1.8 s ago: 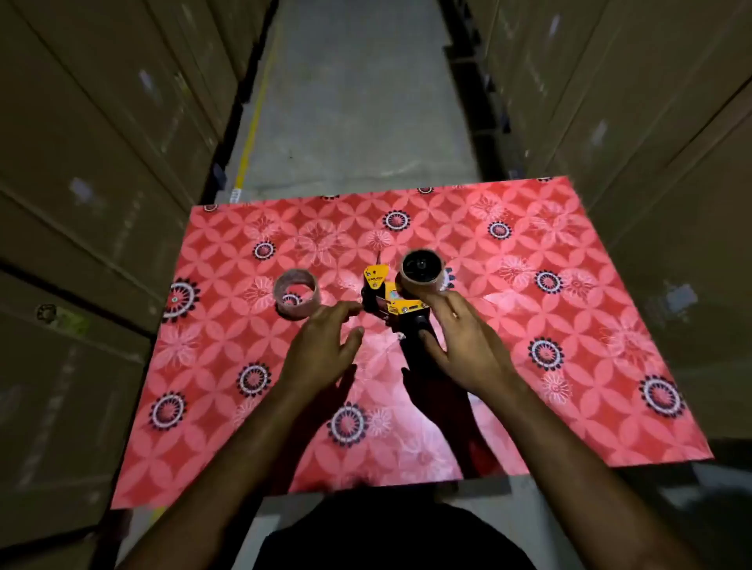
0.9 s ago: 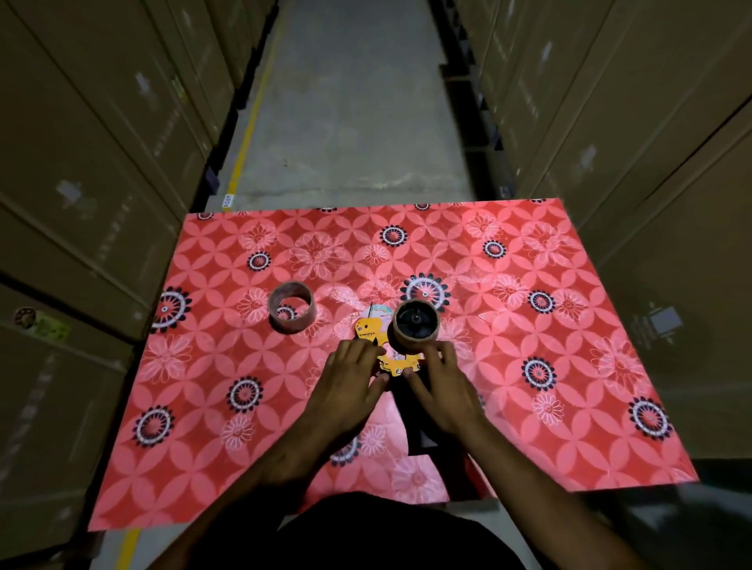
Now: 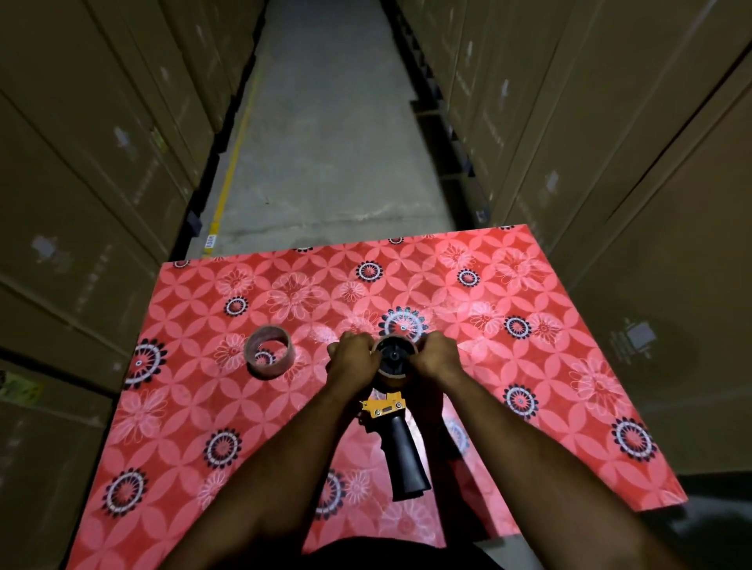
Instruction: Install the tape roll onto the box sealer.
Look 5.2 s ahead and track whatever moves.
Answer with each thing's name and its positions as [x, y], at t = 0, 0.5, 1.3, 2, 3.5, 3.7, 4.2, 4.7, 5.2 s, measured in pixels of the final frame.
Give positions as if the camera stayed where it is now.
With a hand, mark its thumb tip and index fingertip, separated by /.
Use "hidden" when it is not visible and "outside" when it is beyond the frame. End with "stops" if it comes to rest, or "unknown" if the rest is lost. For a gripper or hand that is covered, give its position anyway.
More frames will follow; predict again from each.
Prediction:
left hand: [377, 353]/[372, 354] [387, 329]/[382, 351] [373, 299]/[386, 360] [389, 300]/[391, 371] [385, 307]/[400, 372] [385, 308]/[404, 368] [388, 310]/[405, 367] [392, 311]/[405, 372] [382, 309]/[399, 368]
right hand: [406, 359]/[414, 359] [376, 382]/[407, 344] [378, 377]/[402, 341] [375, 377]/[413, 336] [379, 377]/[409, 344] [382, 379]/[406, 337] [377, 388]/[409, 347] [380, 389]/[409, 350] [380, 386]/[413, 341]

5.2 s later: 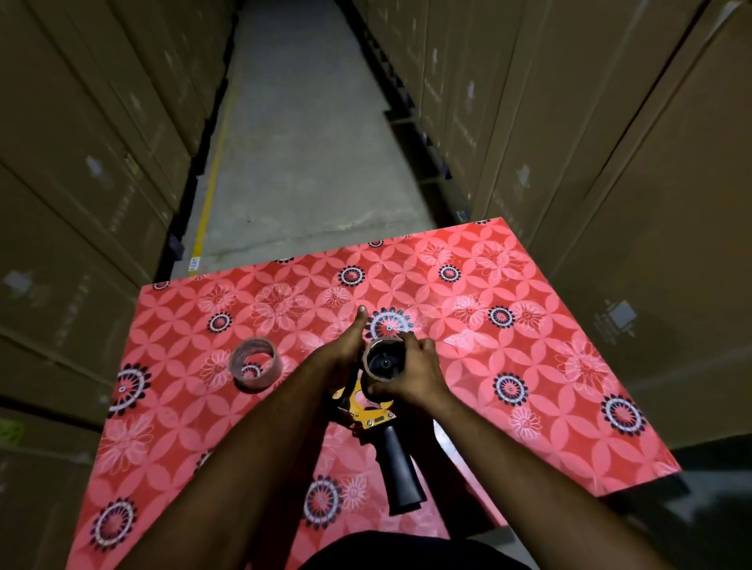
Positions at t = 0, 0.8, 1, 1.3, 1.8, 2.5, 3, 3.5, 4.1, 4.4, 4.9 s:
left hand: [364, 310]/[386, 368] [368, 311]/[390, 372] [370, 312]/[392, 371] [377, 311]/[392, 373] [366, 318]/[387, 376] [363, 314]/[382, 377] [368, 312]/[387, 371] [364, 312]/[368, 365] [367, 317]/[389, 373] [362, 316]/[372, 359] [362, 317]/[375, 365]
right hand: [368, 387]/[398, 340] [375, 387]/[394, 346] [366, 389]/[399, 342] [379, 384]/[391, 341] [382, 392]/[392, 341] [374, 394]/[398, 348] [376, 397]/[400, 349] [382, 394]/[401, 343] [378, 391]/[392, 332] [384, 389]/[394, 343] [377, 386]/[389, 335]

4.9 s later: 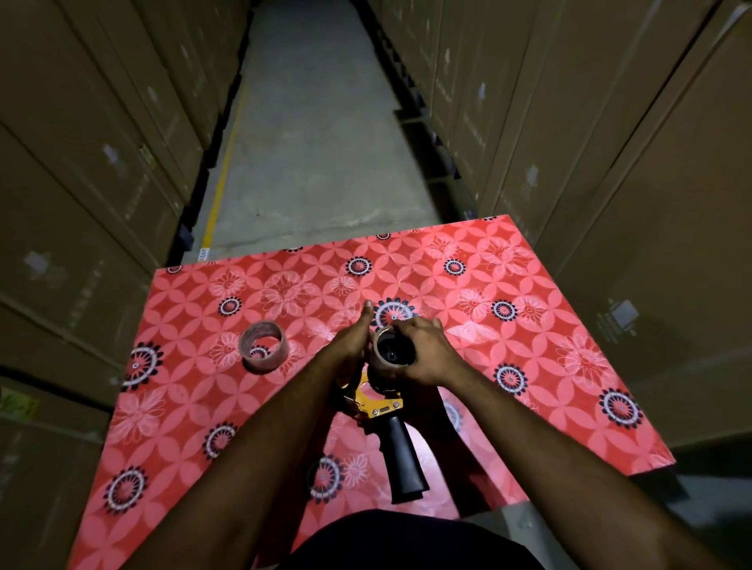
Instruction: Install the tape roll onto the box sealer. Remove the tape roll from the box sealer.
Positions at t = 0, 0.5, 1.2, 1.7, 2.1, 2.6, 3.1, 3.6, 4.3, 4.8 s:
yellow and black tape dispenser gun: [380, 404] [382, 404] [386, 402] [361, 385] [357, 373] [370, 373] stops
clear tape roll: [394, 349] [416, 332] [511, 308] [506, 314] stops
clear tape roll: [263, 347] [263, 347] [263, 347] [263, 347] [262, 347] [301, 370] [314, 385] [328, 392] [333, 393] [341, 390]
left hand: [368, 304]/[379, 350] [374, 305]/[380, 331] [372, 393]/[355, 357] [340, 367]/[336, 336] [260, 373]/[270, 362] [307, 377]/[309, 369] [309, 391]/[308, 369] [323, 387]/[320, 368] [322, 379]/[323, 366] [329, 386]/[328, 364]
right hand: [381, 369]/[393, 322] [394, 351]/[418, 311] [468, 342]/[491, 300] [356, 388]/[359, 356] [351, 376]/[355, 355] [305, 375]/[296, 357] [320, 388]/[311, 363] [337, 374]/[324, 366] [336, 388]/[326, 370] [342, 379]/[331, 363]

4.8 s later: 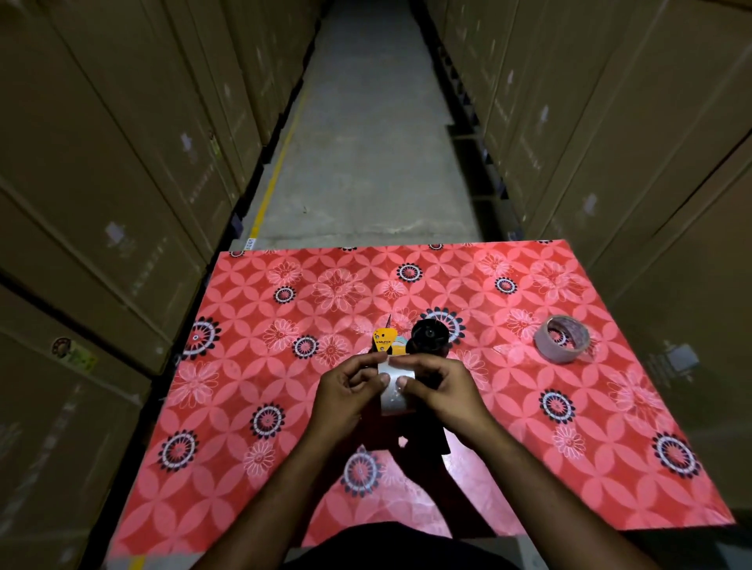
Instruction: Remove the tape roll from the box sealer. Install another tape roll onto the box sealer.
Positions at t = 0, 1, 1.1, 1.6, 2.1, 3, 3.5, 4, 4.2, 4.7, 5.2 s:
clear tape roll: [397, 387] [410, 392] [410, 392] [392, 382] [390, 392] [394, 389] [410, 375] [430, 359] [440, 344] [424, 324] [430, 325]
left hand: [385, 382]/[387, 360] [407, 401]/[405, 364] [407, 395]/[404, 364] [385, 373]/[387, 372] [374, 364]/[375, 367] [359, 349]/[361, 352] [363, 349]/[367, 355] [361, 362]/[359, 358] [340, 358]/[346, 353] [422, 360]/[406, 310] [422, 351]/[425, 311]
right hand: [400, 377]/[392, 359] [407, 356]/[410, 364] [404, 356]/[409, 364] [393, 392]/[400, 372] [385, 386]/[407, 396] [390, 396]/[390, 392] [389, 383]/[415, 356] [412, 391]/[427, 329] [422, 371]/[440, 317] [414, 348]/[425, 300] [421, 350]/[432, 303]

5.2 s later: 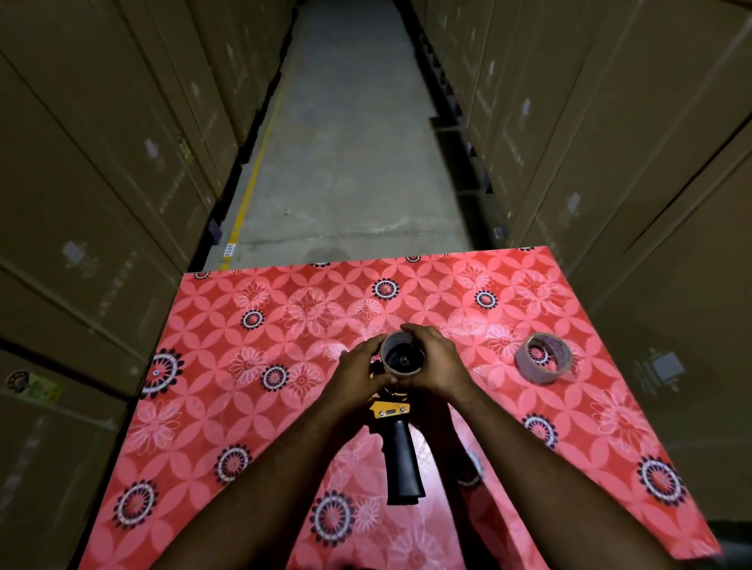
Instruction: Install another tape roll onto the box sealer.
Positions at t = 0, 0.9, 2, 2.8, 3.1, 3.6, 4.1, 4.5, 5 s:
clear tape roll: [402, 356] [401, 361] [398, 364] [404, 371] stops
left hand: [394, 384]/[397, 340] [402, 379]/[390, 339] [401, 377]/[389, 340] [351, 417]/[362, 392] [361, 420]/[364, 405] [369, 394]/[364, 400] [378, 395]/[367, 394] [359, 418]/[357, 410] [338, 428]/[335, 427]
right hand: [393, 384]/[405, 328] [393, 393]/[408, 328] [395, 386]/[400, 339] [378, 436]/[396, 390] [379, 439]/[396, 393] [384, 446]/[397, 392] [386, 447]/[401, 393] [385, 446]/[399, 395] [393, 439]/[408, 414]

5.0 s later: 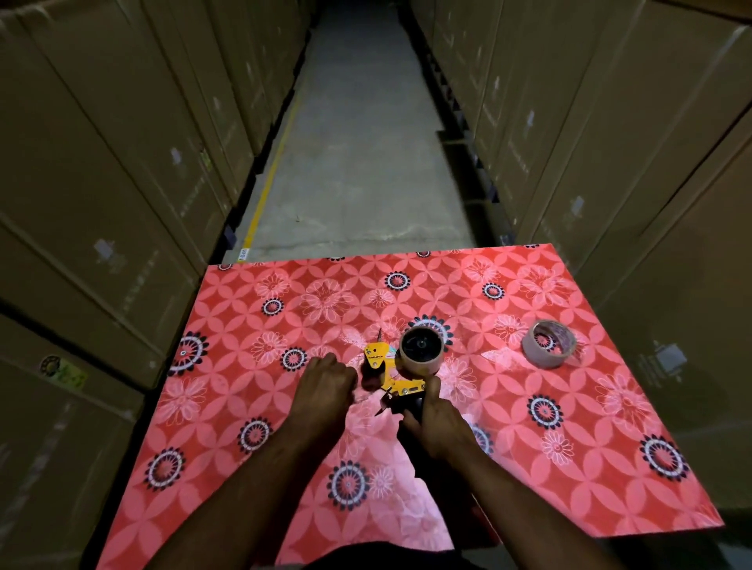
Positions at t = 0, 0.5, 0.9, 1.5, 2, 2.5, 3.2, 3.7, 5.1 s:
yellow and black tape dispenser gun: [403, 387] [396, 389] [392, 389] [399, 390] [404, 389] [401, 386] [401, 368] [342, 373] [324, 381]
clear tape roll: [421, 349] [415, 348] [414, 349] [413, 350] [413, 351] [413, 348] [397, 306] [337, 323] [316, 338]
left hand: [355, 401]/[352, 398] [339, 401]/[336, 396] [332, 397]/[334, 391] [315, 392]/[316, 380] [354, 374]/[355, 366] [355, 366]/[358, 381] [333, 379]/[339, 380] [274, 377]/[279, 378] [251, 411]/[234, 384]
right hand: [407, 410]/[420, 388] [399, 415]/[406, 372] [381, 393]/[392, 360] [409, 384]/[431, 375] [437, 376]/[402, 427] [394, 381]/[404, 416] [406, 354]/[419, 392] [349, 365]/[349, 377] [329, 369]/[336, 385]

